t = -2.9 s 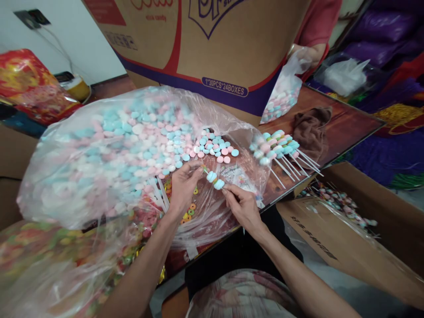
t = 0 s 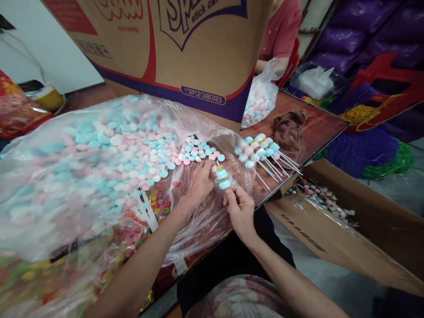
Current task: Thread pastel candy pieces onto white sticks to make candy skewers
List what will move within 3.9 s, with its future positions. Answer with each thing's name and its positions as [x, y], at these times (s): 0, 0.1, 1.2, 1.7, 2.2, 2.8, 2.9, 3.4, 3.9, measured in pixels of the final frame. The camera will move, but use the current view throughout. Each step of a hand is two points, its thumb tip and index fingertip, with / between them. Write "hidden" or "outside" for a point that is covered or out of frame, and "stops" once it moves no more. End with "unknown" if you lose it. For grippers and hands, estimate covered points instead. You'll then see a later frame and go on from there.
white stick skewer with blue candies: [225, 185] [221, 186] [211, 191] [212, 190] [214, 189] [234, 183] [258, 162] [272, 148] [266, 149]
pink candy piece: [214, 169] [206, 167] [198, 174] [204, 174] [207, 175] [217, 168] [244, 146] [261, 134] [256, 135]
left hand: [213, 171]/[216, 167] [209, 170]/[210, 165] [200, 176]/[202, 170] [204, 174]/[209, 170] [207, 174]/[206, 167] [207, 171]/[205, 163] [203, 176]/[204, 171] [141, 197]/[148, 202] [125, 195]/[128, 187]
right hand: [227, 189]/[227, 201] [224, 190]/[225, 203] [216, 195]/[221, 207] [216, 194]/[219, 207] [219, 190]/[220, 203] [242, 189]/[234, 190] [265, 173]/[256, 173] [272, 155]/[275, 151] [153, 223]/[144, 219]

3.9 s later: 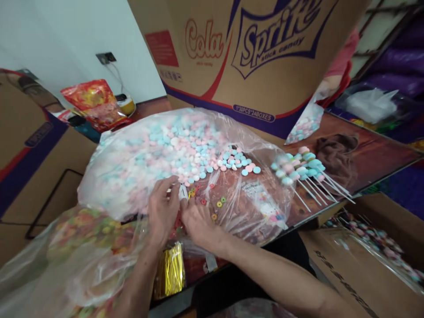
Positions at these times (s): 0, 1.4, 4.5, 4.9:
white skewer stick: [184, 193] [233, 180] [267, 148] [269, 158]
left hand: [180, 182]/[181, 176] [223, 208]/[226, 205] [250, 168]/[251, 160] [249, 167]/[249, 166]
right hand: [192, 212]/[185, 207] [227, 185]/[227, 187] [265, 155]/[264, 137] [268, 165]/[264, 149]

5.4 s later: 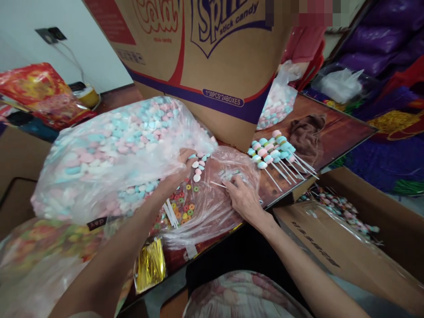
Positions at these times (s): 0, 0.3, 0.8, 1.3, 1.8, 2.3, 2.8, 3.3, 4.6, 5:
white skewer stick: [221, 185] [237, 201] [216, 184] [257, 167] [218, 184] [215, 190] [218, 195] [218, 191] [211, 197] [212, 209]
pale blue candy piece: hidden hidden hidden hidden [203, 173] [204, 179] [211, 185] [218, 190] [211, 197] [212, 209]
green gummy ring: hidden hidden hidden hidden hidden hidden hidden hidden [198, 188] [205, 206]
right hand: [233, 189]/[224, 184] [246, 194]/[238, 193] [224, 193]/[216, 192] [255, 170]/[249, 167] [226, 194]/[224, 204] [223, 196]/[212, 193] [221, 199]/[215, 203] [223, 195]/[225, 204] [218, 202]/[213, 205] [217, 212]/[219, 221]

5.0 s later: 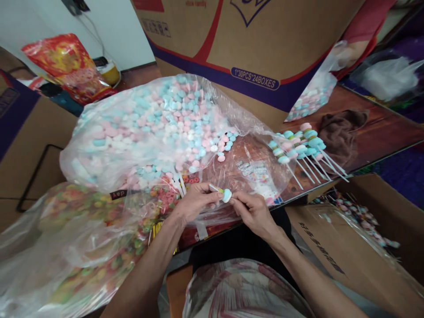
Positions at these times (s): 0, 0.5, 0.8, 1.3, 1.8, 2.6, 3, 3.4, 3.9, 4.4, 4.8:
white skewer stick: [227, 195] [234, 181] stops
pale blue candy piece: [227, 195] [234, 181] stops
green gummy ring: [221, 191] [229, 176] [228, 175] [228, 174] [228, 174] [229, 170] [228, 170] [231, 171] stops
pale pink candy piece: hidden hidden hidden [220, 154] [221, 155] [222, 161] [223, 163] [227, 167] [231, 174] [228, 171] [228, 170]
left hand: [226, 193]/[221, 195] [197, 160]/[198, 154] [198, 148]/[197, 140] [222, 155]/[220, 157] [220, 156]/[221, 153] [225, 165]/[225, 158] [224, 166]/[226, 163] [224, 170]/[232, 164] [227, 178]/[237, 171] [203, 166]/[207, 167] [201, 184]/[203, 187]
right hand: [232, 198]/[233, 208] [238, 186]/[239, 196] [237, 185]/[236, 194] [238, 184]/[235, 192] [238, 184]/[235, 192] [238, 179]/[236, 187] [238, 180]/[235, 188] [238, 180]/[238, 190] [237, 179]/[238, 190] [238, 183]/[235, 189] [239, 184]/[235, 189]

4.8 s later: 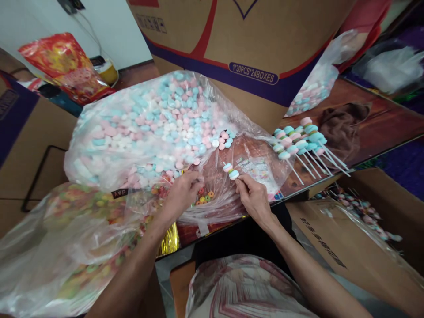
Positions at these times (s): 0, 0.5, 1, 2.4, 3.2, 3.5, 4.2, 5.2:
white skewer stick: [234, 175] [234, 174] [225, 181] [226, 181] [221, 186] stops
pale blue candy piece: [234, 175] [234, 174] [225, 181] [226, 181] [221, 186] stops
green gummy ring: [231, 171] [231, 171] [220, 177] [221, 177] [217, 184] stops
pale pink candy piece: [228, 168] [227, 166] [216, 174] [217, 173] [211, 180] stops
left hand: [201, 182]/[203, 185] [197, 193]/[203, 193] [201, 181]/[202, 177] [199, 198]/[206, 195] [205, 180]/[206, 174] [206, 180]/[207, 176] [208, 180]/[211, 177] [210, 175]/[208, 171]
right hand: [239, 181]/[236, 186] [238, 181]/[233, 183] [232, 188]/[225, 186] [233, 188]/[226, 186] [230, 191]/[223, 193] [231, 192]/[224, 193] [231, 191]/[226, 195] [228, 191]/[226, 198]

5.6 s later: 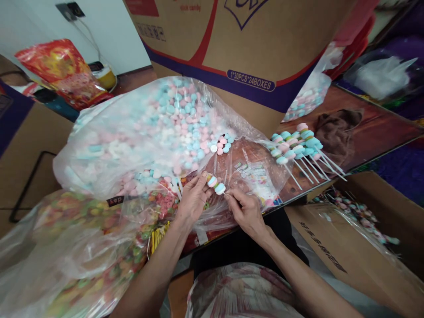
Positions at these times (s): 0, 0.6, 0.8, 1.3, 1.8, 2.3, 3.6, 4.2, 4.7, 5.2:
white skewer stick: [221, 189] [233, 181] [239, 174] [239, 174] [242, 174] [239, 174] [235, 177] [236, 178] [231, 174] [302, 144]
pale blue candy piece: [221, 189] [233, 182] [239, 174] [239, 174] [242, 174] [239, 174] [235, 177] [236, 178] [233, 174] [300, 142]
green gummy ring: [217, 185] [231, 179] [238, 170] [237, 170] [240, 169] [237, 170] [232, 173] [234, 174] [230, 171] hidden
pale pink candy piece: [213, 182] [229, 176] [235, 166] [235, 166] [238, 165] [234, 167] [229, 170] [232, 171] [229, 168] [296, 134]
orange gummy ring: [209, 178] [226, 171] [233, 163] [232, 162] [235, 160] [232, 162] [226, 165] [231, 167] [227, 164] [292, 130]
pinkish white candy piece: hidden hidden hidden hidden [227, 149] [222, 153] [223, 160] [230, 164] [224, 162] [289, 124]
left hand: [210, 172]/[210, 176] [230, 167]/[231, 175] [223, 149]/[225, 154] [220, 143]/[221, 143] [227, 150]/[230, 151] [228, 155]/[225, 151] [225, 160]/[224, 158] [229, 166]/[232, 162] [224, 161]/[221, 156] [230, 160]/[226, 156]
right hand: [228, 194]/[226, 203] [236, 184]/[236, 197] [243, 178]/[244, 192] [243, 179]/[243, 192] [245, 178]/[245, 191] [243, 179]/[243, 191] [238, 181]/[239, 193] [240, 181]/[240, 191] [238, 179]/[236, 191] [309, 159]/[298, 164]

